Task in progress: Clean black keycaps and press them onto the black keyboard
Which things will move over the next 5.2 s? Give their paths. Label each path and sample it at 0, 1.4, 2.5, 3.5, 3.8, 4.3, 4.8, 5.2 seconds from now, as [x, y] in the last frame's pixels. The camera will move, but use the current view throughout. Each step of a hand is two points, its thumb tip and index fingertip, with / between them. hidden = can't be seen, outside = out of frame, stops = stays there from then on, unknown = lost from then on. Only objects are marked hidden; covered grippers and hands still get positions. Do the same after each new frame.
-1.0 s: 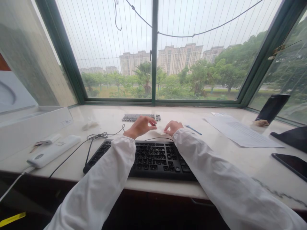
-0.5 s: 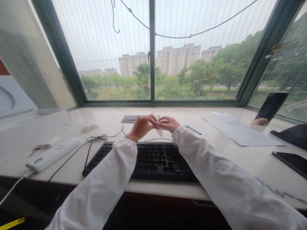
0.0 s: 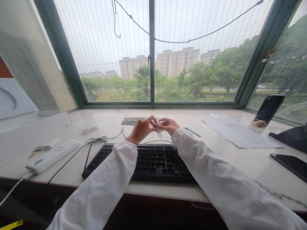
white cleaning wipe: [159, 128] [160, 128] [182, 135] stops
black keycap: [156, 124] [157, 124] [161, 164] [169, 172] [170, 171] [171, 172] [171, 174] hidden
left hand: [160, 129]/[157, 124] [158, 126]/[160, 123] [164, 169]/[163, 163] [170, 173]/[172, 168] [170, 174]/[172, 169] [169, 176]/[174, 170] [168, 180]/[173, 172] [166, 179]/[172, 172]
right hand: [156, 126]/[158, 122] [158, 124]/[157, 121] [195, 152]/[192, 150] [202, 161]/[200, 158] [202, 163]/[199, 158] [204, 165]/[200, 160] [190, 169]/[185, 165] [171, 168]/[169, 166]

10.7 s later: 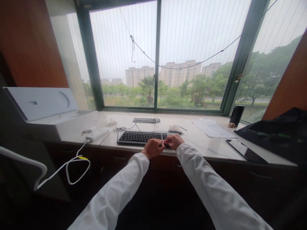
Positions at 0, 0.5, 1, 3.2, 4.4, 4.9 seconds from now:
left hand: [163, 144]/[165, 144] [163, 145]/[164, 146] [162, 142]/[165, 142] [157, 138]/[158, 141] [163, 145]/[166, 144] [164, 145]/[165, 146]

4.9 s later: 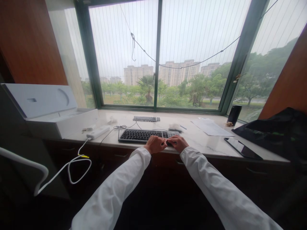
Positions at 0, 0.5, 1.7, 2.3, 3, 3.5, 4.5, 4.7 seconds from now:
left hand: [165, 143]/[166, 143] [163, 136]/[165, 136] [165, 139]/[164, 140] stops

